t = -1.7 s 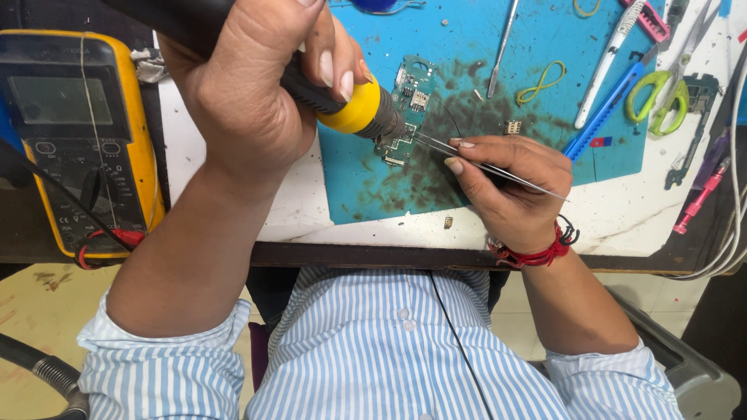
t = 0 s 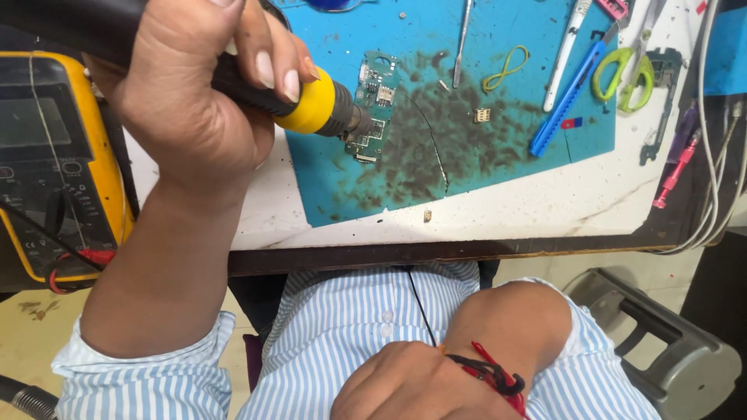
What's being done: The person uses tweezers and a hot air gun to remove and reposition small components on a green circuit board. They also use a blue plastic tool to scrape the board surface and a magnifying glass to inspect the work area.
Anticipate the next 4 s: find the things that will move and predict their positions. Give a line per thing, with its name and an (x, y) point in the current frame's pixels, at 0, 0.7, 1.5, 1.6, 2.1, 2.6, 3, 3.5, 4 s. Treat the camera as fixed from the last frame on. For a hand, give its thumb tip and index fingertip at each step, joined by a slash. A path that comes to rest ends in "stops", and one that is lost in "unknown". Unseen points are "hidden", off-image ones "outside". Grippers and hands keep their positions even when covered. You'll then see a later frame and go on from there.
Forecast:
metal tweezers: hidden hidden (498, 172) (485, 174) (462, 172) stops
left hand: (210, 24)/(251, 32) (214, 12)/(255, 18) outside/(244, 26) outside/(240, 23) outside/(242, 29) outside/(255, 35) outside/(250, 26) outside/(256, 31) outside/(253, 28)

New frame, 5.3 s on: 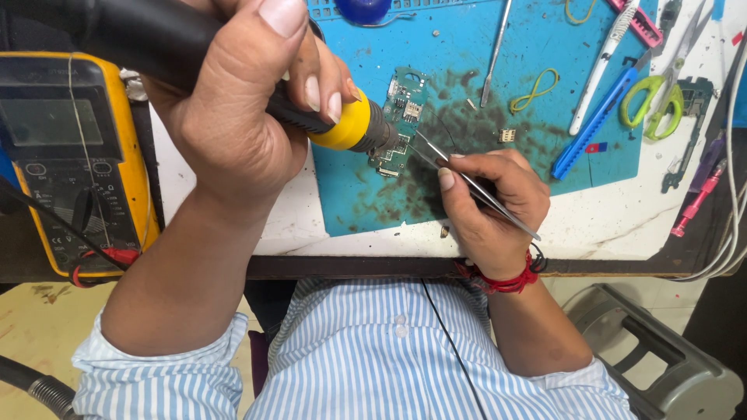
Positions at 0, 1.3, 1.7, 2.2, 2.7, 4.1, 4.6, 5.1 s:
black and yellow hot air gun: hidden hidden (200, 166) (18, 207) outside hidden hidden hidden
metal tweezers: (476, 187) (478, 187) (500, 172) (506, 188) (503, 195) (483, 194) (485, 196) (503, 167)
small white magnifying glass: hidden hidden hidden (258, 192) (258, 192) (263, 176) (283, 188) (353, 152)
left hand: (274, 8)/(290, 47) (270, 8)/(290, 45) (13, 167)/(184, 151) outside outside/(10, 260) (286, 197)/(240, 166) (306, 206)/(263, 181) (371, 171)/(333, 140)
right hand: (450, 172)/(460, 159) (451, 171)/(462, 158) (480, 164)/(496, 145) (490, 181)/(505, 159) (482, 188)/(496, 165) (455, 186)/(469, 171) (457, 188)/(469, 170) (482, 166)/(484, 138)

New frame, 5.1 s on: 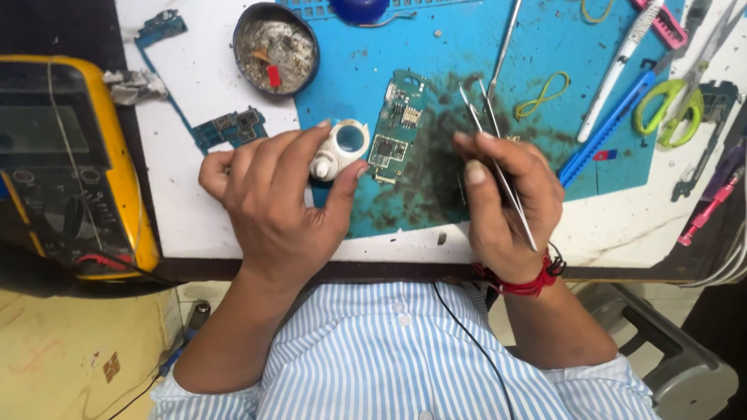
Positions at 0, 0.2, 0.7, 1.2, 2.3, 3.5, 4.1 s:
metal tweezers: (500, 167) (469, 139) (454, 146) (486, 173) (464, 205) stops
green circuit board: (397, 127) (397, 127) (419, 143) (424, 150) (416, 147) stops
small white magnifying glass: (340, 149) (339, 154) (332, 160) (338, 165) (400, 185) stops
left hand: (360, 168)/(322, 133) (359, 165)/(321, 130) (346, 174)/(308, 132) (351, 175)/(317, 141) (402, 206)/(372, 172) stops
right hand: (478, 164)/(480, 136) (467, 159)/(443, 112) (428, 167)/(425, 126) (462, 173)/(464, 150) (439, 207)/(439, 190) (436, 211)/(436, 191) (434, 213)/(435, 195)

